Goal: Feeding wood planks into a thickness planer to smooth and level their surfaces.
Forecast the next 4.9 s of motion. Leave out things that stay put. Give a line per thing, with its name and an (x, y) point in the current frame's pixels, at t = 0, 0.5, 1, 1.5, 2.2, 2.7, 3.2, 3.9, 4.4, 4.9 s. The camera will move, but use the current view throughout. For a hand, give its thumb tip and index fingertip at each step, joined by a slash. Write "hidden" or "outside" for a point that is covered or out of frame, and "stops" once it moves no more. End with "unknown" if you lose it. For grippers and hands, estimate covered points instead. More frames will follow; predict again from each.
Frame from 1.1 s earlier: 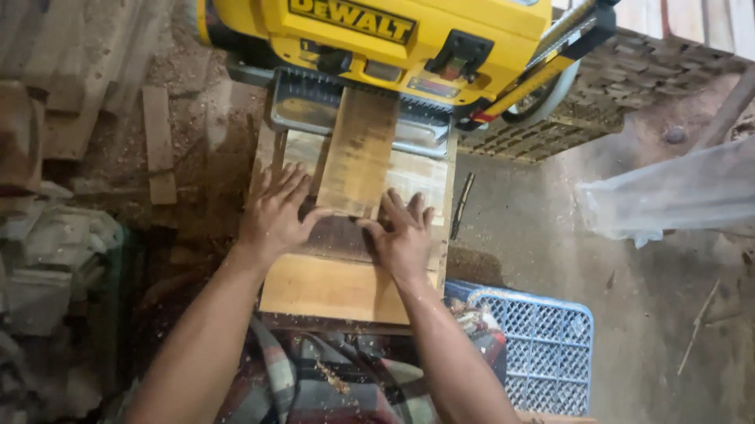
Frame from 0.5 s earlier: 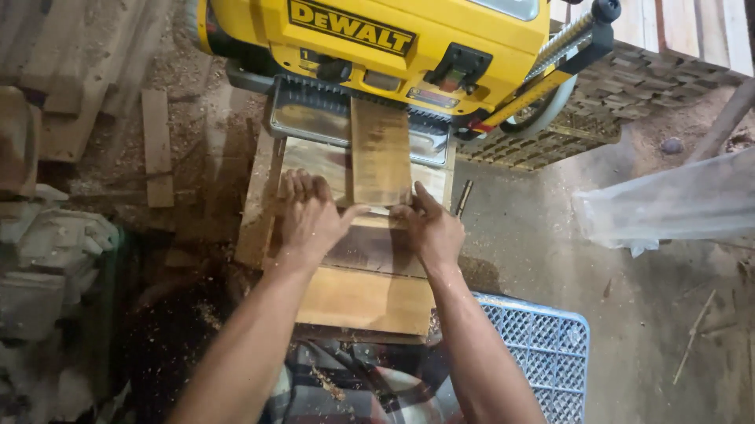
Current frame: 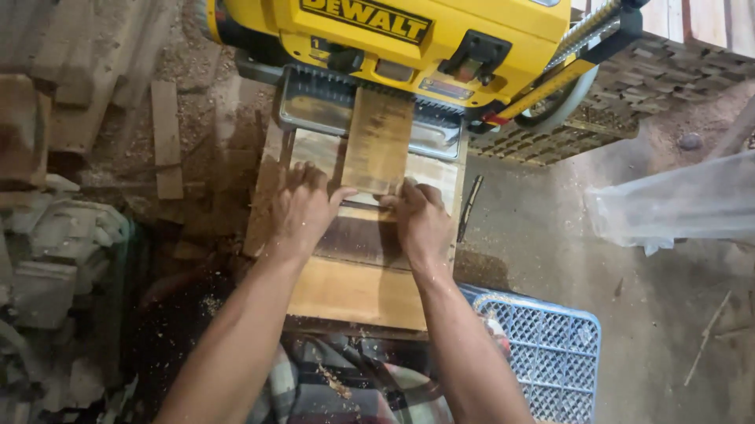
short brown wood plank: (377, 141) (379, 137) (381, 141) (387, 128) (380, 108) (384, 102) hidden hidden hidden hidden
left hand: (356, 185)/(325, 178) (358, 192)/(324, 119) (354, 191)/(328, 124) (364, 165)/(329, 123) (364, 131)/(337, 146) (359, 129)/(334, 147) (358, 145)/(328, 125) (367, 182)/(333, 130) (367, 179)/(332, 131) (365, 176)/(335, 126)
right hand: (383, 201)/(401, 184) (379, 203)/(444, 140) (384, 209)/(432, 145) (394, 178)/(430, 139) (396, 143)/(428, 141) (401, 120)/(429, 132) (414, 131)/(431, 137) (392, 175)/(428, 147) (392, 173)/(430, 144) (391, 172)/(434, 141)

